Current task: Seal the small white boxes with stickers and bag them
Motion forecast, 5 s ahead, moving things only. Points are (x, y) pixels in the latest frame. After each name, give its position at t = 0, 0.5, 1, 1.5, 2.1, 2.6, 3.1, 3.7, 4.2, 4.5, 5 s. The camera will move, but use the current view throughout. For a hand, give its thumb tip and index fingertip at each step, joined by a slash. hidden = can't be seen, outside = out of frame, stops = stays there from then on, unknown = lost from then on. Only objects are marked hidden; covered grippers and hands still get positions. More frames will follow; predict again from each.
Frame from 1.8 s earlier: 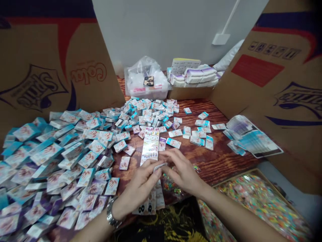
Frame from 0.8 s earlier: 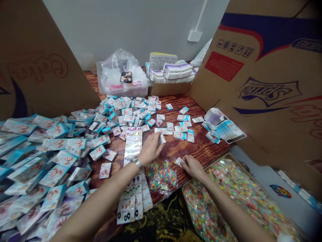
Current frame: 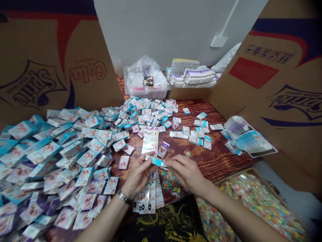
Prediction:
small white and blue box: (157, 162) (158, 172) (160, 171) (161, 169) (161, 168) (160, 167) (162, 169) (158, 168) (133, 157) (122, 152) (122, 152)
colorful sticker strip: (149, 153) (149, 153) (149, 153) (149, 153) (149, 153) (149, 153) (149, 153) (149, 153) (149, 153) (146, 168) (145, 170)
left hand: (152, 159)/(154, 153) (160, 180)/(162, 163) (157, 178)/(162, 162) (156, 178)/(162, 162) (156, 176)/(159, 159) (157, 176)/(161, 159) (156, 176)/(162, 165) (156, 174)/(156, 157) (133, 157)/(128, 144) (138, 157)/(138, 148) (139, 162)/(140, 155)
right hand: (170, 167)/(163, 164) (170, 173)/(165, 173) (170, 175)/(164, 174) (169, 177)/(162, 177) (165, 165)/(167, 160) (167, 174)/(162, 169) (164, 170)/(161, 163) (162, 168)/(157, 164) (169, 150)/(166, 146) (149, 167)/(148, 148) (145, 169)/(143, 156)

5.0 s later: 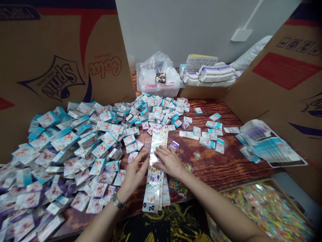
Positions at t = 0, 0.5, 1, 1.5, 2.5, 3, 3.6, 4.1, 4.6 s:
small white and purple box: (174, 147) (174, 147) (174, 147) (174, 147) (177, 162) (163, 169) (166, 167) (171, 164) (169, 164)
colorful sticker strip: (155, 167) (155, 169) (160, 166) (167, 168) (197, 150) (174, 161) (172, 161) hidden hidden
left hand: (149, 159)/(150, 152) (149, 160)/(162, 167) (162, 171)/(165, 170) (164, 164)/(169, 165) (175, 156)/(177, 155) (161, 155)/(167, 161) (171, 171)/(169, 161) (165, 171)/(169, 156) (165, 170)/(168, 155)
right hand: (153, 166)/(153, 153) (164, 177)/(155, 175) (170, 162)/(162, 157) (169, 168)/(166, 162) (197, 153)/(197, 145) (179, 169)/(170, 169) (174, 162)/(173, 159) (175, 163)/(173, 158) (174, 167)/(169, 163)

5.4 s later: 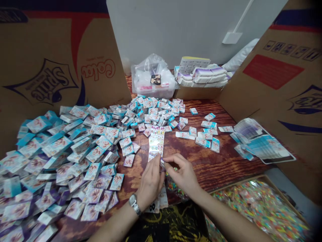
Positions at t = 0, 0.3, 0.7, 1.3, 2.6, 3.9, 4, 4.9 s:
colorful sticker strip: (156, 150) (156, 150) (156, 150) (154, 168) (152, 170) (152, 168) (152, 167) (151, 171)
left hand: (160, 171)/(161, 155) (161, 171)/(160, 154) (160, 169)/(157, 152) (134, 151)/(132, 140) (144, 167)/(147, 164) (152, 161)/(147, 151) (152, 161)/(148, 150) (147, 161)/(155, 159)
right hand: (166, 164)/(163, 162) (166, 163)/(163, 163) (167, 167)/(162, 161) (155, 165)/(153, 147) (154, 165)/(149, 162) (153, 162)/(149, 151) (153, 161)/(150, 149) (162, 172)/(156, 170)

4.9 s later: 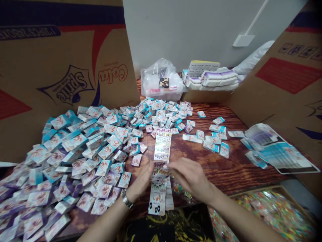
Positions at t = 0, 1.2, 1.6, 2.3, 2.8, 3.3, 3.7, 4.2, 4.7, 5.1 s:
small white and blue box: (189, 138) (189, 138) (189, 138) (188, 155) (185, 151) (173, 160) (169, 165) (169, 168) (172, 165) (173, 165)
small white and blue box: hidden (202, 141) (195, 140) (191, 151) stops
colorful sticker strip: (160, 171) (167, 160) (170, 167) (195, 172) (201, 165) (184, 164) (178, 165) (178, 166) (177, 162) hidden
left hand: (156, 161)/(163, 160) (169, 167)/(166, 158) (171, 170)/(172, 167) (189, 160)/(192, 155) (190, 152)/(187, 146) (169, 154)/(167, 156) (169, 155)/(168, 162) (169, 156)/(168, 163) (174, 173)/(173, 158) (170, 172)/(174, 159)
right hand: (171, 172)/(165, 170) (176, 160)/(173, 159) (193, 138)/(192, 139) (197, 174)/(193, 166) (201, 165)/(200, 165) (187, 167)/(182, 164) (184, 170)/(179, 169) (183, 175)/(177, 172) (183, 164)/(179, 162) (179, 166)/(175, 164)

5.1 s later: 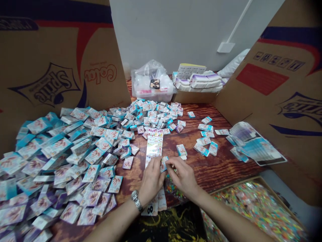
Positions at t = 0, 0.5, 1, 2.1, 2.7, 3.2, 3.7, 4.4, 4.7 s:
small white and blue box: (164, 165) (163, 163) (166, 161) (168, 160) (165, 161) (164, 163) (163, 162) (160, 165) (148, 162)
left hand: (161, 172)/(166, 158) (160, 170)/(164, 157) (159, 167)/(165, 155) (162, 169)/(167, 159) (160, 170)/(162, 157) (159, 169)/(162, 155) (160, 169)/(160, 153) (158, 169)/(158, 152) (147, 166)/(146, 150)
right hand: (170, 165)/(166, 164) (171, 166)/(166, 164) (170, 162)/(167, 156) (171, 161)/(170, 155) (167, 161)/(166, 159) (167, 161)/(162, 158) (167, 166)/(164, 156) (164, 170)/(160, 160) (157, 164)/(152, 151)

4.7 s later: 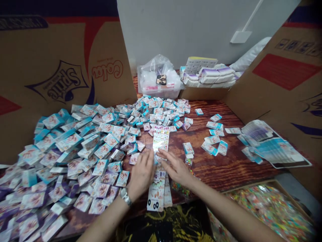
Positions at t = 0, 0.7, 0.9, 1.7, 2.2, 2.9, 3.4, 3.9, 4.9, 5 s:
small white and blue box: (188, 149) (188, 149) (188, 149) (188, 149) (188, 149) (193, 151) (178, 146) (171, 160) stops
colorful sticker strip: (158, 168) (158, 169) (158, 169) (162, 165) (162, 168) (196, 160) (188, 162) (176, 160) (173, 160) hidden
left hand: (153, 163)/(152, 148) (152, 167)/(153, 156) (151, 165)/(152, 161) (166, 177)/(166, 175) (162, 164)/(166, 164) (190, 150)/(196, 148) (172, 152)/(175, 140) (165, 166)/(170, 153) (165, 169)/(170, 155) (165, 169)/(170, 155)
right hand: (162, 162)/(158, 149) (157, 167)/(155, 155) (162, 158)/(160, 157) (170, 156)/(166, 154) (167, 172)/(161, 171) (201, 159)/(200, 162) (191, 161)/(192, 162) (183, 162)/(175, 159) (175, 162)/(174, 159) (174, 162)/(174, 159)

